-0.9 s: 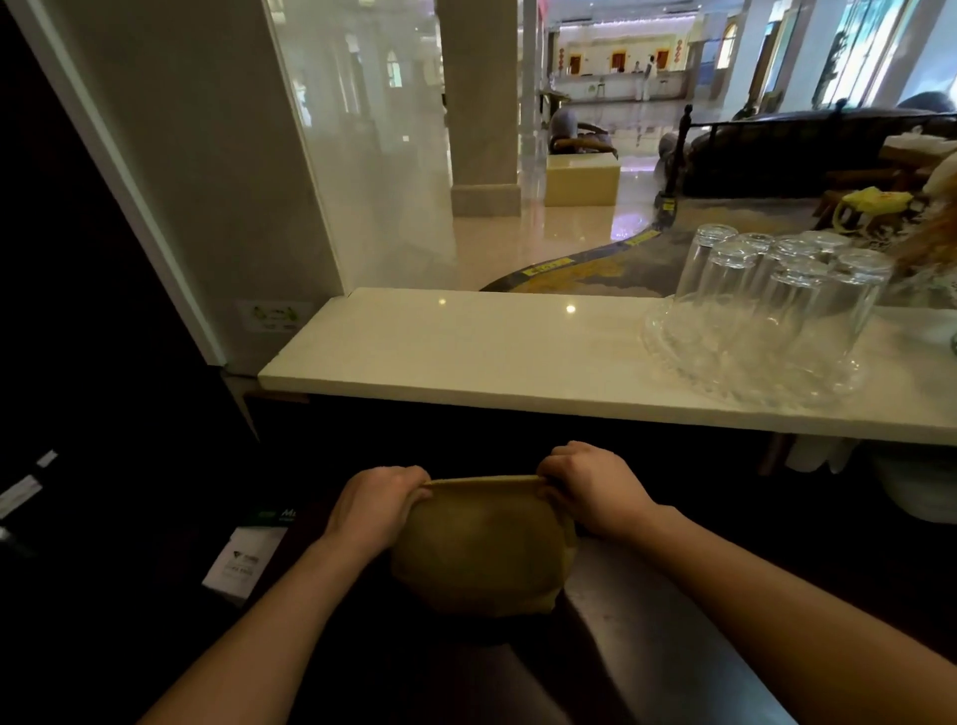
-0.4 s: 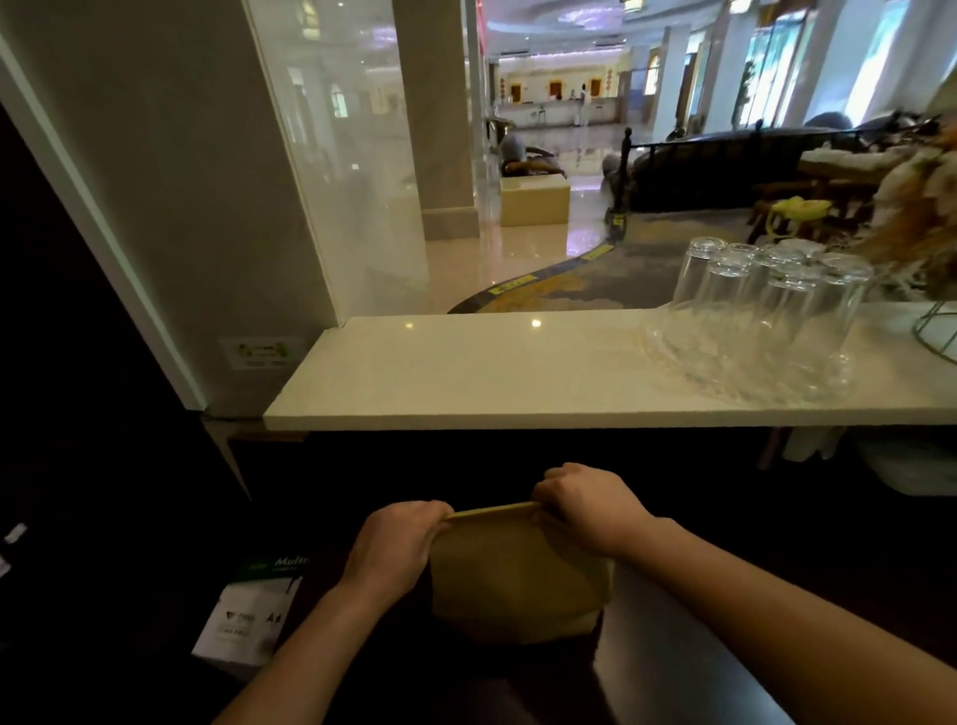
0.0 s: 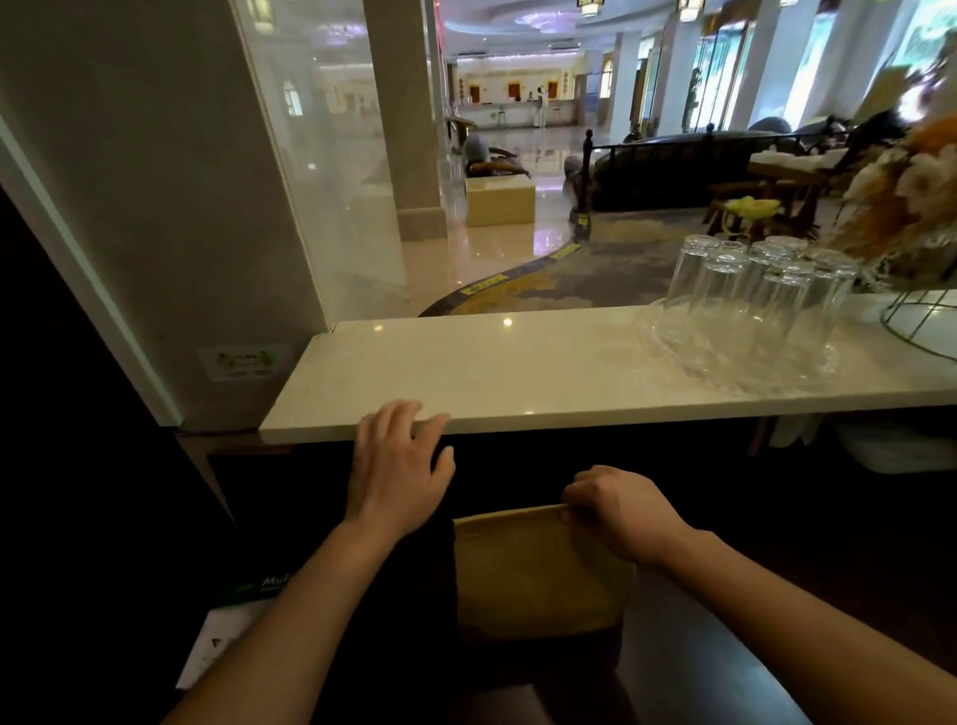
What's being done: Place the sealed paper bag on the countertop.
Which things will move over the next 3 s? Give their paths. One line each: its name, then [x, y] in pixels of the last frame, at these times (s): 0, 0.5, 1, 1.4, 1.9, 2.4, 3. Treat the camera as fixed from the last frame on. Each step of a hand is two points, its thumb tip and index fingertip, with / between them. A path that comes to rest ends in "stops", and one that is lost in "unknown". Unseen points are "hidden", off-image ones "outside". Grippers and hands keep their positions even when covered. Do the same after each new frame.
brown paper bag: [541, 574] [565, 485] [574, 320] [556, 294] [553, 300] stops
left hand: [447, 447]/[441, 419] [445, 398]/[431, 375] [449, 394]/[423, 374] [452, 389]/[424, 370] stops
right hand: [561, 503]/[561, 507] [590, 422]/[586, 425] [602, 239]/[598, 242] [577, 219]/[574, 215] [571, 232]/[570, 229] [564, 240]/[560, 232] [564, 252]/[553, 221]

